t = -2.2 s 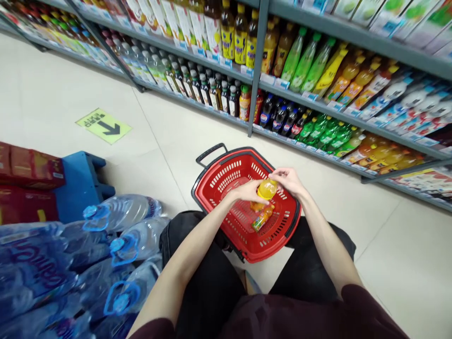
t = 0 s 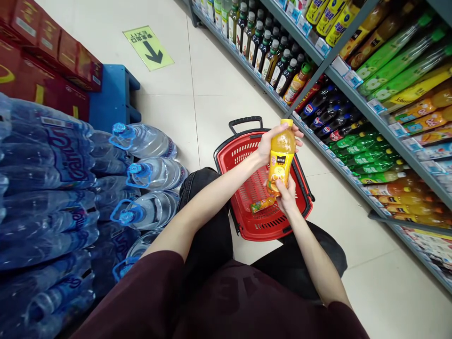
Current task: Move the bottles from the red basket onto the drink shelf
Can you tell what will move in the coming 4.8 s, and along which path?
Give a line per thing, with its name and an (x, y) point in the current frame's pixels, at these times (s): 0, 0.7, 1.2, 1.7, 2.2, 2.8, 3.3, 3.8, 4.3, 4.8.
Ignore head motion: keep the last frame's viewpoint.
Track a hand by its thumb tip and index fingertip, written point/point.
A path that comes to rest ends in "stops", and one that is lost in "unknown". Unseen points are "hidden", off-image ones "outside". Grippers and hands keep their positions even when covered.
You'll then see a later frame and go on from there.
orange juice bottle with yellow and black label: (281, 157) (284, 158) (279, 157) (281, 156) (281, 157) (281, 158) (279, 158) (276, 153) (277, 164) (307, 159)
left hand: (289, 121)/(294, 127) (290, 124)/(295, 128) (277, 115)/(282, 117) (277, 118)/(280, 115) (282, 121)/(287, 117) (288, 128)/(291, 120) (286, 127)/(288, 119) (282, 121)/(280, 116) (297, 152)/(294, 143) (284, 172)/(297, 152)
right hand: (275, 179)/(275, 171) (274, 178)/(294, 166) (278, 186)/(277, 184) (277, 179)/(295, 170) (295, 172)/(282, 172) (292, 172)/(277, 180) (291, 172)/(277, 175) (285, 171)/(273, 171) (266, 168)/(272, 157) (307, 151)/(316, 152)

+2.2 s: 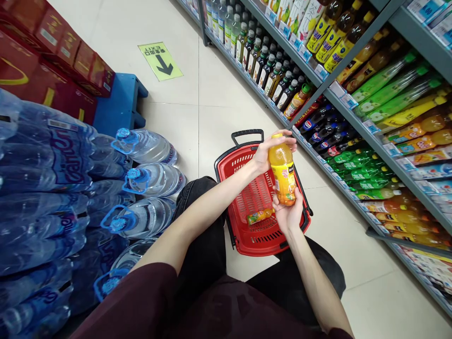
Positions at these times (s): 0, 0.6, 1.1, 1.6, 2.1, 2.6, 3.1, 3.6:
orange juice bottle with yellow and black label: (282, 170) (282, 172) (280, 172) (276, 167) (276, 177) (306, 173) (301, 177) (297, 174)
left hand: (284, 138)/(289, 133) (290, 144)/(293, 137) (288, 143)/(290, 135) (285, 137)/(282, 132) (297, 167)/(294, 158) (284, 185)/(297, 166) (277, 189)/(290, 170) (273, 187)/(275, 179)
right hand: (295, 186)/(282, 185) (292, 186)/(278, 193) (291, 186)/(277, 189) (285, 184)/(274, 184) (266, 180)/(273, 170) (307, 166)/(315, 167) (335, 168)/(325, 173) (310, 169)/(313, 176)

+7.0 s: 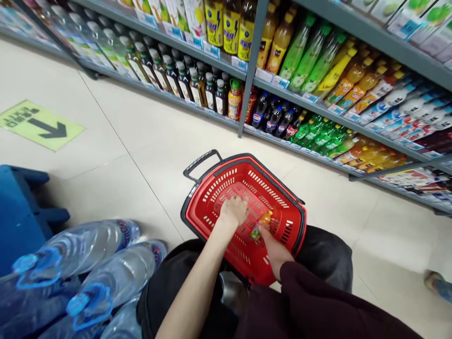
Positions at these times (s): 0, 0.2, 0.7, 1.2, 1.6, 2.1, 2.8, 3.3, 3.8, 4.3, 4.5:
Qoo orange drink bottle with cartoon label: hidden hidden hidden (260, 193) (275, 200) (281, 195) (288, 189) stops
left hand: (248, 209)/(247, 200) (247, 211)/(246, 201) (239, 207)/(238, 197) (257, 217)/(257, 184) (273, 223)/(274, 189) (289, 221)/(287, 188) (292, 223)/(282, 188) (290, 225)/(277, 190) stops

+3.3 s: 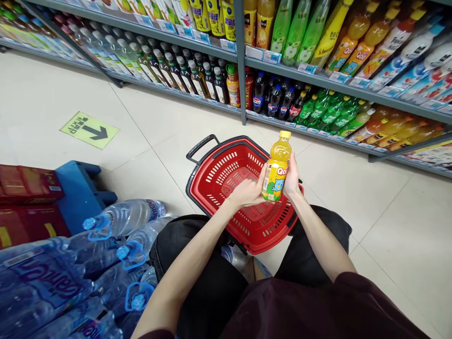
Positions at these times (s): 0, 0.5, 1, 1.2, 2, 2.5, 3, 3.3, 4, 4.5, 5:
Qoo orange drink bottle with cartoon label: (277, 168) (278, 168) (277, 168) (277, 167) (288, 162) (284, 163) (286, 168) (288, 167) (283, 169) (281, 175) (287, 181)
left hand: (275, 197)/(263, 165) (274, 199)/(264, 164) (272, 198)/(262, 164) (273, 197)/(262, 164) (281, 192)/(279, 179) (279, 197)/(280, 178) (278, 200)/(283, 174) (276, 191)/(285, 177) (271, 174)/(282, 174) (285, 197)/(277, 183) (281, 218)/(289, 191)
right hand: (291, 151)/(274, 150) (292, 150)/(273, 154) (290, 150)/(273, 154) (290, 150)/(274, 155) (309, 145)/(282, 152) (292, 150)/(280, 152) (306, 154)/(278, 151) (309, 151)/(282, 148) (303, 159)/(277, 153) (286, 154)/(284, 146) (301, 159)/(290, 152)

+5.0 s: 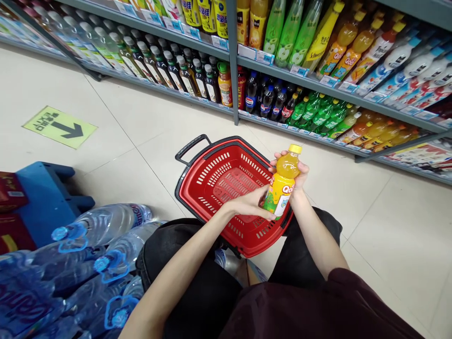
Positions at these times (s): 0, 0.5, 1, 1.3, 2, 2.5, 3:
Qoo orange drink bottle with cartoon label: (282, 183) (273, 183) (273, 183) (268, 173) (278, 148) (345, 73) (344, 46)
left hand: (276, 221)/(284, 192) (277, 212)/(269, 191) (271, 207)/(267, 189) (266, 196)/(261, 180) (260, 169)/(262, 152) (255, 187)/(262, 180) (256, 182)/(260, 179)
right hand: (296, 161)/(285, 154) (273, 163)/(273, 161) (273, 166)/(273, 165) (270, 155)/(271, 153) (262, 158)/(273, 146) (324, 81)/(351, 74) (325, 59)/(353, 47)

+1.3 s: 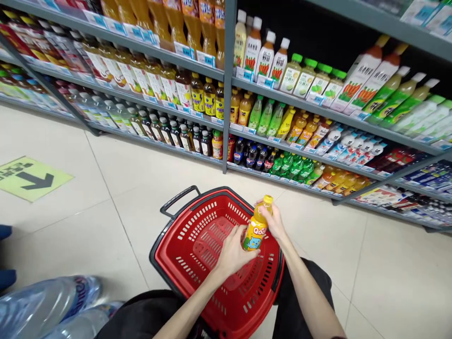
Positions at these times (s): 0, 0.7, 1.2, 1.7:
Qoo orange drink bottle with cartoon label: (257, 225) (265, 200) (307, 146) (303, 129)
left hand: (257, 250)/(251, 232) (250, 220)/(251, 204) (245, 240)/(252, 231) (246, 234)/(250, 231)
right hand: (258, 208)/(259, 206) (252, 210)/(261, 198) (294, 150)/(310, 146) (292, 135)/(308, 130)

